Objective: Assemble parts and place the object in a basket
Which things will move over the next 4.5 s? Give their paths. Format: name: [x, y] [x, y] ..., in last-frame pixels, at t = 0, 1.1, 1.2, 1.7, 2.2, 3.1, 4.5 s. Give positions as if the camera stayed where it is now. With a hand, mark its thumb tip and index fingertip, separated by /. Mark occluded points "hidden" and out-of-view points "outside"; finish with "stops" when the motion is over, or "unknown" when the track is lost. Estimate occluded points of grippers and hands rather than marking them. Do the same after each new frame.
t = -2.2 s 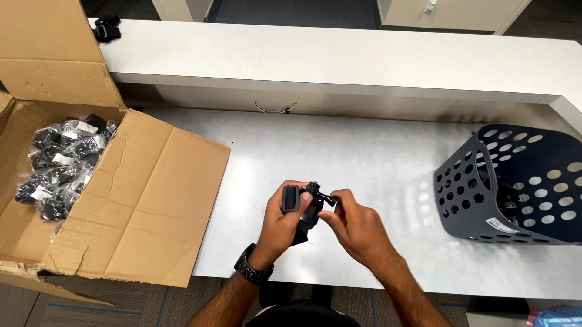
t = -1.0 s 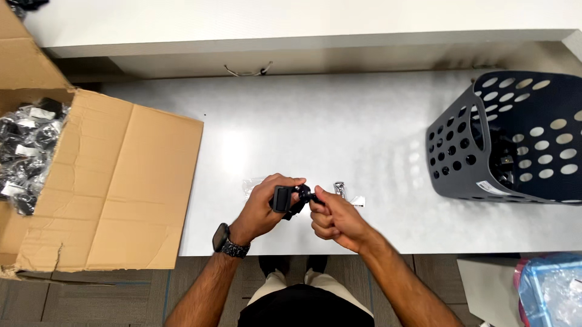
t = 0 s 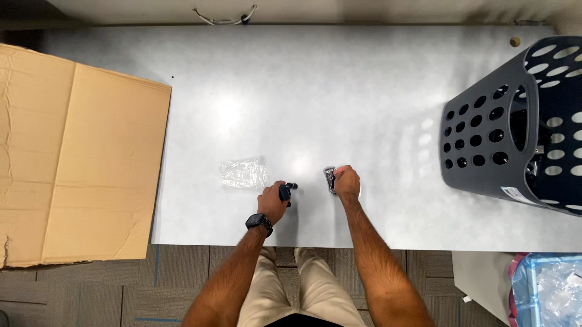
black strap mount with thumbscrew: [286, 193] [258, 224] stops
black phone clamp: [331, 179] [259, 236] [254, 237] [237, 241] [214, 296] [197, 293] [202, 291]
small clear plastic clamp bag: [331, 179] [259, 236] [254, 237] [237, 239] [210, 290] [195, 292] [202, 287]
left hand: [289, 196]/[283, 185] [278, 212]/[281, 193] [276, 212]/[278, 195] [266, 203]/[259, 207] [242, 204]/[238, 219] [238, 215]/[242, 211] [242, 218]/[245, 211]
right hand: [337, 172]/[337, 174] [296, 198]/[300, 199] [295, 196]/[298, 198] [276, 201]/[281, 202] [255, 220]/[252, 211] [244, 222]/[253, 218] [255, 213]/[256, 211]

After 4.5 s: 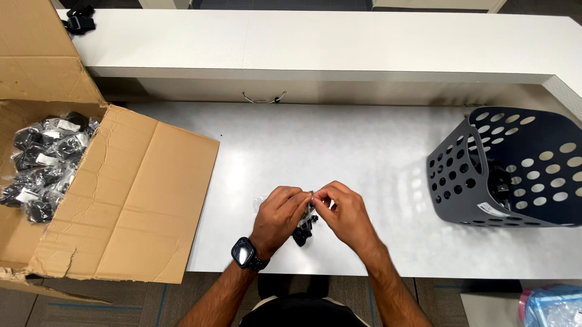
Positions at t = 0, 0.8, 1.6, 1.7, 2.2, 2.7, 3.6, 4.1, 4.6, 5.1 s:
black phone clamp: [309, 209] [299, 195] [297, 200] [295, 199] [300, 200] [309, 198] [345, 192] [353, 224] [372, 233] [344, 193]
small clear plastic clamp bag: [309, 206] [299, 194] [299, 198] [298, 198] [301, 200] [307, 198] [274, 197] [274, 203] stops
left hand: [308, 199]/[310, 194] [285, 181]/[291, 180] [280, 192]/[288, 183] [278, 195]/[287, 182] [281, 208]/[285, 187] [292, 213]/[284, 191] [252, 186]/[253, 187] [309, 232]/[300, 221] [315, 233]/[309, 234] [315, 219]/[315, 221]
right hand: [313, 201]/[314, 201] [324, 195]/[315, 186] [318, 196]/[313, 184] [316, 201]/[312, 186] [312, 215]/[313, 194] [318, 213]/[320, 193] [361, 197]/[359, 187] [370, 212]/[355, 215] [366, 239]/[366, 224] [344, 205]/[345, 189]

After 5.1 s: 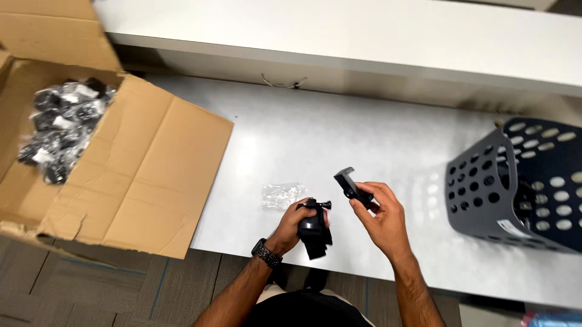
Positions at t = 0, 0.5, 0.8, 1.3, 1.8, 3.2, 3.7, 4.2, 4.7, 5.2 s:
black strap mount with thumbscrew: [314, 227] [293, 235] [291, 238] [288, 210] [289, 212] [281, 219] [285, 225] [281, 234] [284, 235] [269, 242]
black phone clamp: [355, 189] [314, 195] [315, 201] [317, 196] [319, 203] [314, 195] [324, 210] [312, 200] [326, 221] [309, 213]
left hand: [321, 212]/[321, 214] [306, 214]/[299, 218] [314, 223]/[307, 214] [294, 206]/[298, 198] [300, 210]/[301, 199] [307, 206]/[299, 201] [314, 215]/[308, 205] [305, 215]/[302, 211] [312, 230]/[307, 225] [298, 224]/[300, 230]
right hand: [353, 201]/[356, 185] [322, 204]/[318, 194] [322, 210]/[319, 199] [317, 222]/[314, 194] [322, 213]/[316, 202] [313, 225]/[316, 199] [305, 193]/[305, 188] [326, 230]/[308, 193] [307, 209]/[305, 199] [306, 222]/[291, 203]

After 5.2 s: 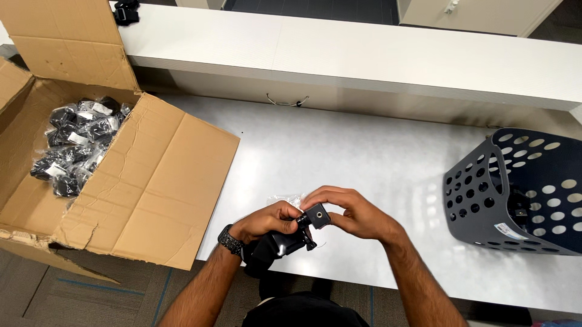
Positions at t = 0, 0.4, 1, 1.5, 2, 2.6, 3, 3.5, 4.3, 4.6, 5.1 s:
black strap mount with thumbscrew: [280, 243] [287, 222] [304, 220] [308, 232] [305, 236] [293, 212] [290, 210] [296, 218] [357, 212] [407, 228] [450, 240]
black phone clamp: [317, 216] [324, 194] [328, 187] [325, 210] [327, 213] [329, 215] [326, 227] [329, 224] [386, 225] [438, 242] [484, 251]
left hand: [306, 227]/[309, 234] [269, 187]/[299, 192] [318, 230]/[313, 197] [309, 212]/[321, 206] [312, 210]/[317, 206] [316, 215]/[306, 196] [308, 218]/[306, 205] [303, 219]/[319, 216] [369, 220]/[384, 205] [431, 247]/[435, 217] [461, 271]/[473, 234]
right hand: [315, 224]/[301, 206] [317, 210]/[314, 192] [326, 194]/[324, 179] [323, 206]/[311, 198] [329, 207]/[318, 201] [320, 218]/[316, 208] [322, 219]/[317, 216] [321, 234]/[323, 219] [374, 228]/[374, 219] [423, 247]/[419, 227] [468, 263]/[463, 246]

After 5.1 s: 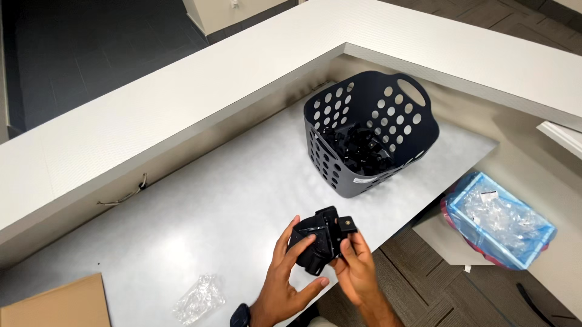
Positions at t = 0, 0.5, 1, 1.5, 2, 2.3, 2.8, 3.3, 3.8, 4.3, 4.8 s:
black strap mount with thumbscrew: [314, 242] [376, 157] [383, 123] [347, 166] hidden hidden hidden hidden hidden hidden hidden
black phone clamp: [341, 230] [404, 155] [396, 117] hidden hidden hidden hidden hidden hidden hidden hidden
small clear plastic clamp bag: [198, 298] [198, 298] [198, 298] [198, 298] [198, 298] [198, 298] [198, 296] [208, 294] [235, 304] [253, 319] [331, 294]
empty clear plastic bag: [199, 302] [199, 302] [199, 302] [199, 302] [199, 302] [199, 302] [198, 299] [211, 297] [238, 306] [257, 323] [337, 302]
white label scrap: hidden hidden [288, 250] [288, 250] [288, 250] [288, 250] [267, 277] [269, 310] [286, 324] [295, 302] [337, 280]
gray perforated plastic basket: [368, 134] [368, 134] [353, 143] [352, 150] [368, 148] stops
left hand: [326, 280]/[313, 239] [339, 228]/[332, 200] [374, 182]/[374, 182] [373, 183]/[374, 183] [340, 206]/[342, 193] [236, 278]/[230, 269] [219, 293]/[197, 300] [217, 304]/[202, 288] [236, 313]/[226, 308] [258, 308]/[249, 324] [328, 284]/[322, 272]
right hand: [345, 241]/[337, 224] [401, 166]/[403, 158] [387, 117]/[389, 108] [357, 180]/[345, 171] [339, 154]/[334, 154] [295, 243]/[286, 233] [265, 310]/[265, 280] [271, 319]/[269, 315] outside [288, 309]/[289, 305] [326, 286]/[330, 272]

